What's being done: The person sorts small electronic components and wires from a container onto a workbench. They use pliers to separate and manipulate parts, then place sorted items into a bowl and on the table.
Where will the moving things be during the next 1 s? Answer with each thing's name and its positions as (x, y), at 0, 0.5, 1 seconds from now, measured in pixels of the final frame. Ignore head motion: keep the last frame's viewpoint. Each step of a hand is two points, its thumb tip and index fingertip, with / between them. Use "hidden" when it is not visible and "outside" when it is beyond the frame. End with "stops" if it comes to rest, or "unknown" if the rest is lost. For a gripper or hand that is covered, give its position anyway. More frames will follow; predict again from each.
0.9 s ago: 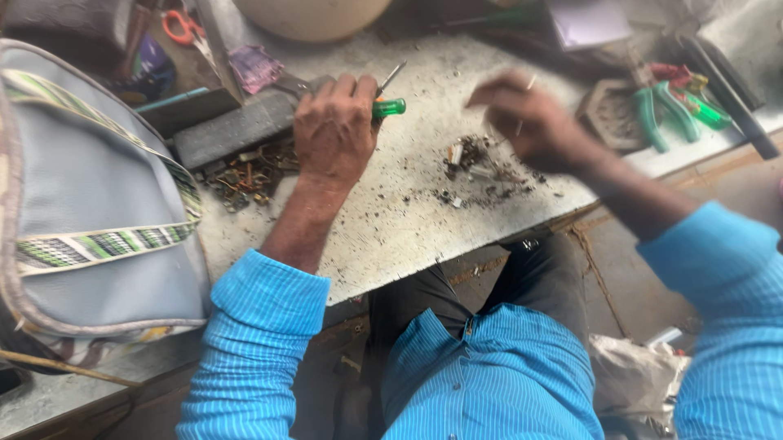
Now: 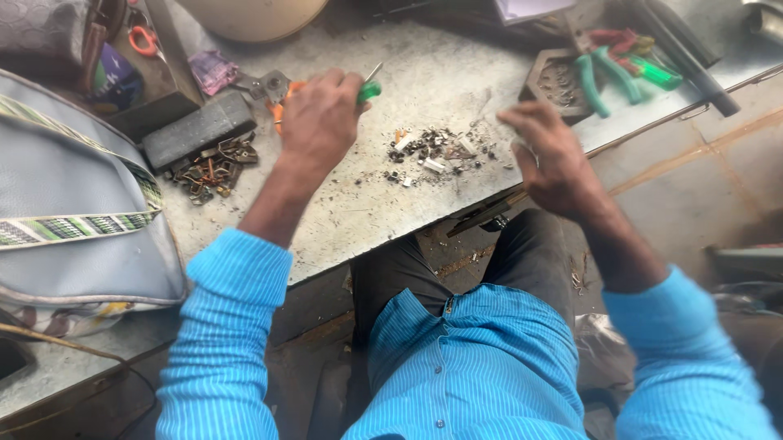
green-handled screwdriver: (366, 90) (420, 48) (383, 93)
green-handled screwdriver: (365, 82) (380, 69) (397, 55)
left hand: (369, 101)/(354, 92) (416, 64)/(403, 39) (283, 166)/(273, 142)
right hand: (510, 148)/(495, 119) (482, 141)/(481, 126) (402, 131)/(389, 118)

